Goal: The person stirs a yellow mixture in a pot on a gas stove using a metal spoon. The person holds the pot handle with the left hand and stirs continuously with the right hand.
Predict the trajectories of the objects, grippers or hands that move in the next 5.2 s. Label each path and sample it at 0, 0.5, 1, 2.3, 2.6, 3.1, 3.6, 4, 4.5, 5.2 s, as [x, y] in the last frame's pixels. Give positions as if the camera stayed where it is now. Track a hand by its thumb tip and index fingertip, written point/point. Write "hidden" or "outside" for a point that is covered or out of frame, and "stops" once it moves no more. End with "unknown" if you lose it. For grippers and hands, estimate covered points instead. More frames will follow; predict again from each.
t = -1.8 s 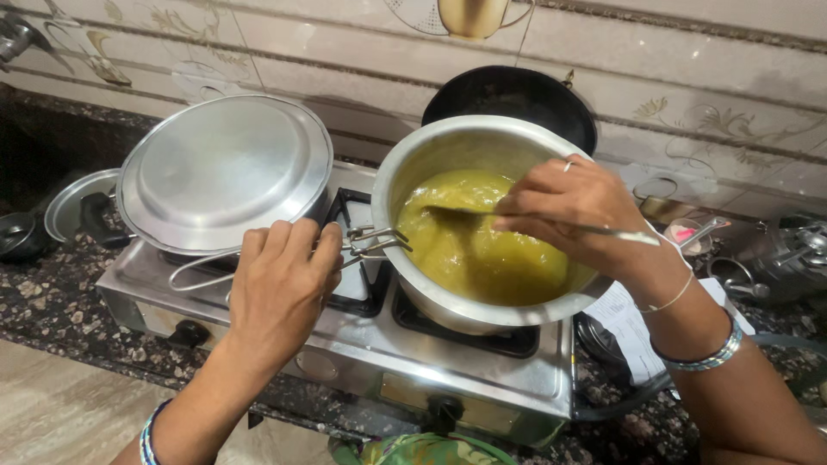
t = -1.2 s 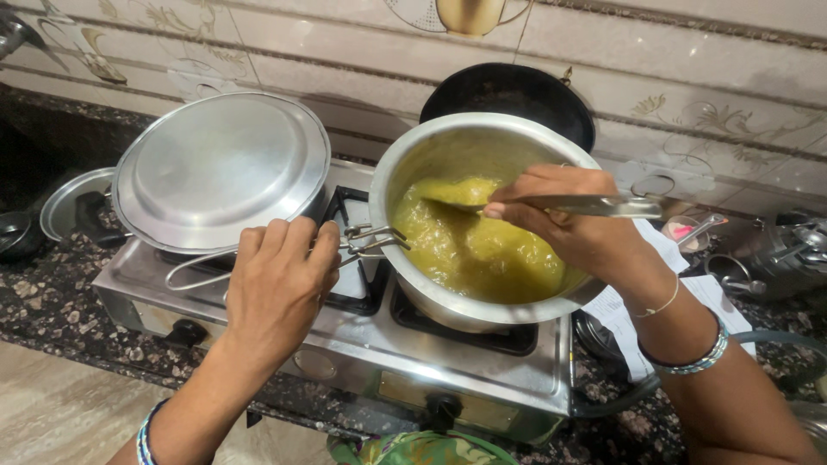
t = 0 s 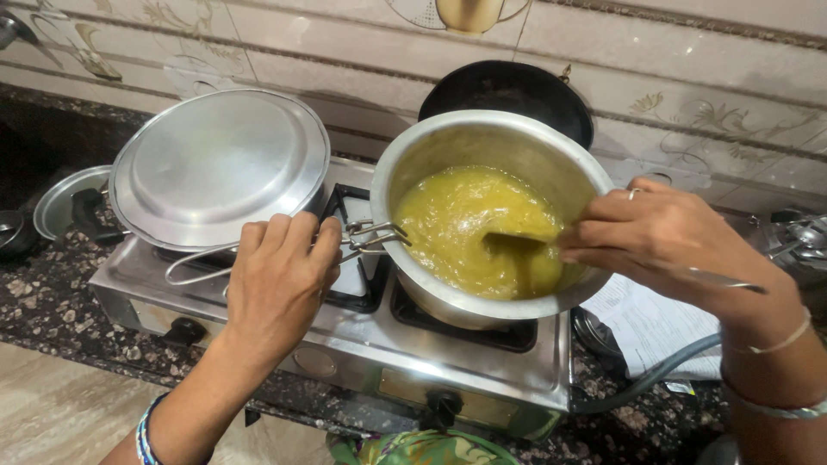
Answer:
long metal spoon: [607, 258] [567, 222] [608, 263] [551, 209] [552, 210] [588, 267] [629, 282] [568, 255] [558, 210] [612, 256]
right hand: [584, 267]/[569, 258] [538, 234]/[541, 216] [569, 273]/[578, 256] [507, 212]/[513, 201] [518, 218]/[524, 204] [537, 281]/[538, 264] [558, 316]/[545, 294] [512, 268]/[514, 253] [523, 215]/[531, 204] [552, 265]/[559, 275]

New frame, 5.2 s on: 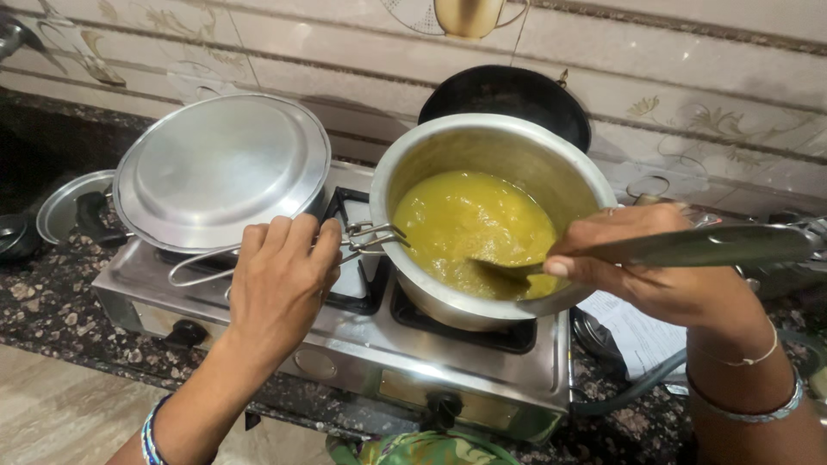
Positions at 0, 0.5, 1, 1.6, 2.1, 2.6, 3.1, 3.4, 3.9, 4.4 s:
long metal spoon: [607, 254] [580, 259] [559, 220] [591, 256] [542, 283] [532, 249] [548, 245] [559, 273] [528, 321] [522, 246]
right hand: [548, 264]/[555, 274] [523, 271]/[519, 262] [524, 224]/[534, 212] [541, 250]/[563, 268] [486, 284]/[493, 272] [503, 249]/[512, 235] [512, 239]/[524, 232] [507, 267]/[520, 262] [474, 310]/[468, 293] [495, 242]/[501, 224]

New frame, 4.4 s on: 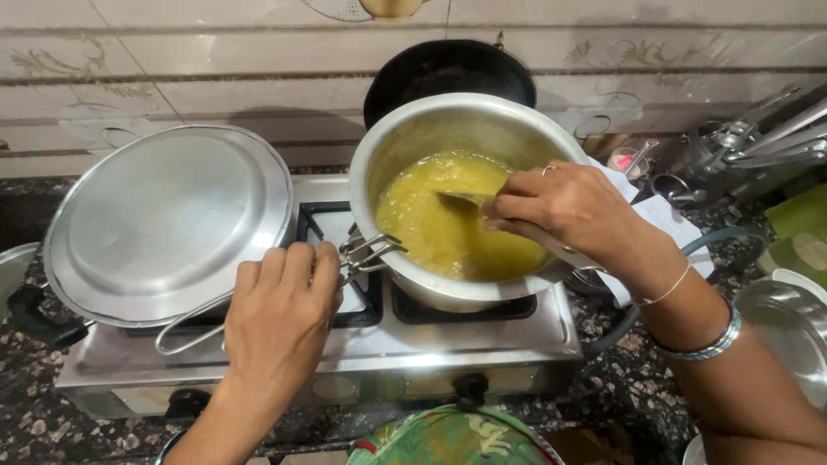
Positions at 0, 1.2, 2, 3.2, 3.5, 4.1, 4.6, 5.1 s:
long metal spoon: [517, 226] [596, 276] [537, 218] [513, 230] [513, 201] [574, 232] [586, 223] [610, 149]
right hand: [491, 229]/[491, 211] [576, 292]/[540, 281] [507, 216]/[496, 202] [474, 226]/[469, 221] [484, 203]/[486, 188] [522, 240]/[523, 228] [550, 245]/[539, 252] [580, 140]/[578, 151]

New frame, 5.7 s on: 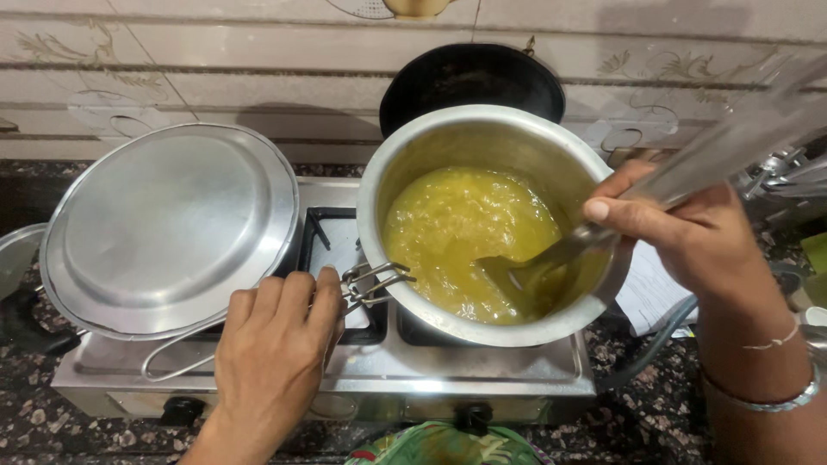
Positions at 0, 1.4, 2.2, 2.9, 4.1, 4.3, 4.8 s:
long metal spoon: [627, 213] [562, 209] [630, 290] [630, 198] [615, 240] [618, 242] [639, 210]
right hand: [610, 207]/[599, 217] [508, 218]/[508, 209] [591, 315]/[567, 306] [586, 208]/[584, 200] [585, 261]/[565, 259] [614, 251]/[596, 242] [587, 209]/[578, 208]

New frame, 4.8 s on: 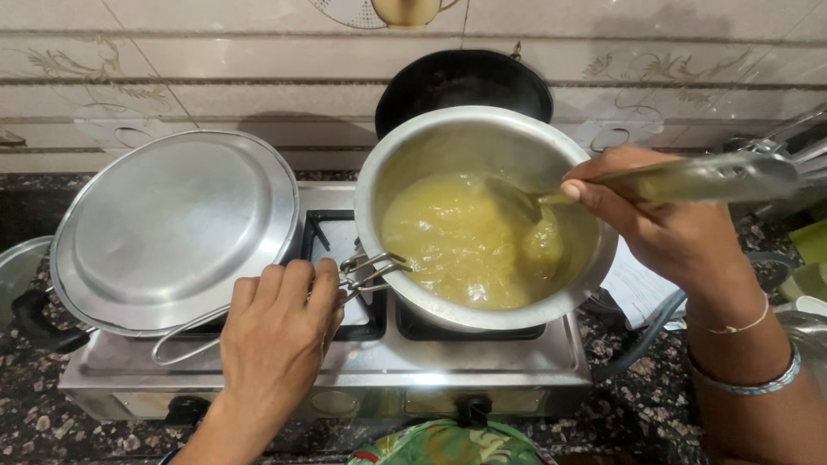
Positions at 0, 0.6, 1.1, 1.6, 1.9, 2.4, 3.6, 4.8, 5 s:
long metal spoon: [620, 187] [623, 201] [561, 209] [560, 185] [575, 190] [613, 224] [620, 207] [585, 232] [607, 238]
right hand: [572, 189]/[565, 190] [587, 213]/[577, 217] [512, 227]/[501, 224] [512, 193]/[512, 184] [529, 193]/[529, 187] [569, 244]/[565, 240] [568, 207]/[582, 216] [540, 252]/[521, 256] [560, 264]/[545, 262]

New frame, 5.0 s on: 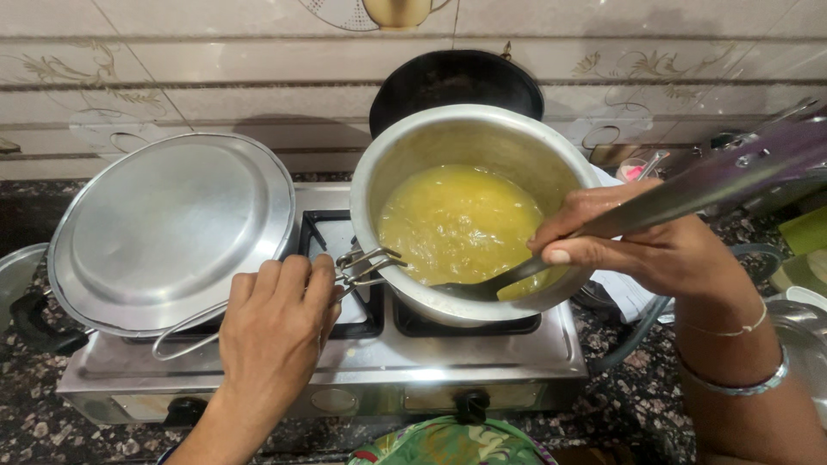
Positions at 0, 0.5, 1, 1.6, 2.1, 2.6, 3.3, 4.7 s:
long metal spoon: [601, 229] [569, 208] [584, 189] [633, 217] [630, 247] [585, 230] [602, 213] [626, 228]
right hand: [555, 255]/[540, 253] [528, 224]/[529, 218] [541, 191]/[547, 187] [585, 226]/[577, 223] [575, 271]/[561, 267] [540, 237]/[541, 229] [557, 208]/[556, 200] [584, 233]/[587, 220]

